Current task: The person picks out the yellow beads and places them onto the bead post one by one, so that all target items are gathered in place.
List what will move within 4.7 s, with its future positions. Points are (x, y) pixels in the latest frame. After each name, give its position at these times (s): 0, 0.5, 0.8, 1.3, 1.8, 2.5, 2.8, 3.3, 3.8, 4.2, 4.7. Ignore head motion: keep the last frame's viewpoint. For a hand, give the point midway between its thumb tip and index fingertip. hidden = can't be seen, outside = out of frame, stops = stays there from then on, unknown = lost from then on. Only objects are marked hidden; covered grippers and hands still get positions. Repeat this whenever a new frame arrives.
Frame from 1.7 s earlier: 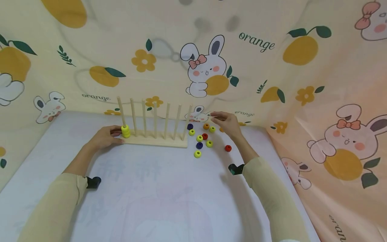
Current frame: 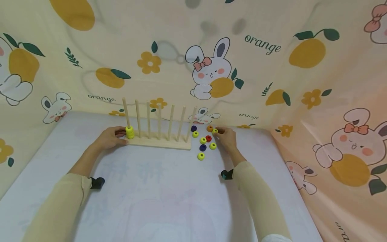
yellow bead: (215, 131) (217, 129) (218, 125) (218, 119) (213, 109) (192, 97) (182, 94) (167, 93) (150, 92) (140, 93) (127, 94)
right hand: (218, 131) (220, 128) (220, 124) (221, 118) (216, 110) (196, 98) (184, 96) (170, 95) (153, 93) (143, 93) (130, 94)

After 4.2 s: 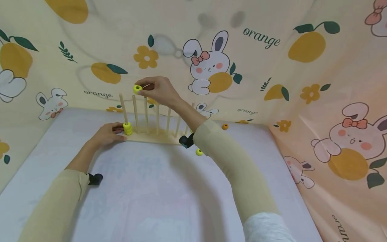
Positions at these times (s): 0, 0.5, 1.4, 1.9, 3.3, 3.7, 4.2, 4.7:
yellow bead: (137, 89) (124, 90) (127, 122) stops
right hand: (140, 89) (127, 90) (127, 92) (137, 88) (191, 100) (201, 105) (215, 119) (218, 129)

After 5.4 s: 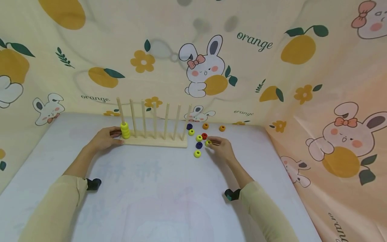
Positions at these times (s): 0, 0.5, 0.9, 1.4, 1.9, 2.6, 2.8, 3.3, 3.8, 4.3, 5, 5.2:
yellow bead: (208, 143) (208, 143) (208, 143) (208, 137) (207, 126) (200, 105) (197, 103) (189, 97) (171, 93) (152, 91) (131, 89) (125, 90)
right hand: (211, 141) (211, 143) (210, 143) (210, 137) (209, 127) (202, 106) (200, 104) (191, 98) (172, 95) (154, 93) (134, 91) (128, 91)

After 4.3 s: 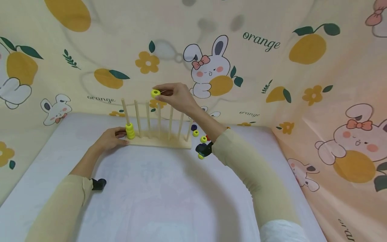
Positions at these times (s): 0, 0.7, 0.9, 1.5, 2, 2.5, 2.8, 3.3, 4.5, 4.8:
yellow bead: (155, 93) (135, 91) (129, 92) (121, 97) (126, 122) stops
right hand: (158, 94) (138, 92) (133, 92) (125, 98) (128, 98) (140, 93) (152, 94) (172, 98) (204, 118) (210, 126)

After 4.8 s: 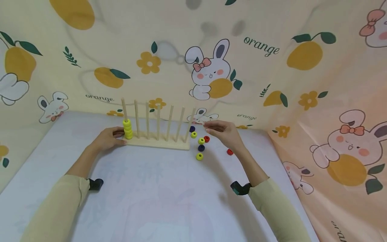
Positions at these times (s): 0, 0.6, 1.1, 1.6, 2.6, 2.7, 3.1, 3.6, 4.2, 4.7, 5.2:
yellow bead: (200, 157) (200, 157) (200, 157) (199, 157) (199, 155) (199, 154) (200, 148) (204, 134) (205, 115) (198, 104) (186, 96)
right hand: (209, 127) (211, 143) (206, 154) (203, 156) (201, 156) (201, 155) (202, 149) (206, 135) (207, 115) (201, 104) (189, 97)

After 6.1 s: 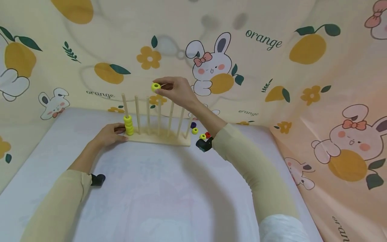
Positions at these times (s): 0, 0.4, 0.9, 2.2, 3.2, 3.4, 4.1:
yellow bead: (156, 87) (140, 86) (126, 87) (127, 115) stops
right hand: (158, 87) (142, 86) (128, 88) (140, 86) (189, 89) (194, 93) (205, 109)

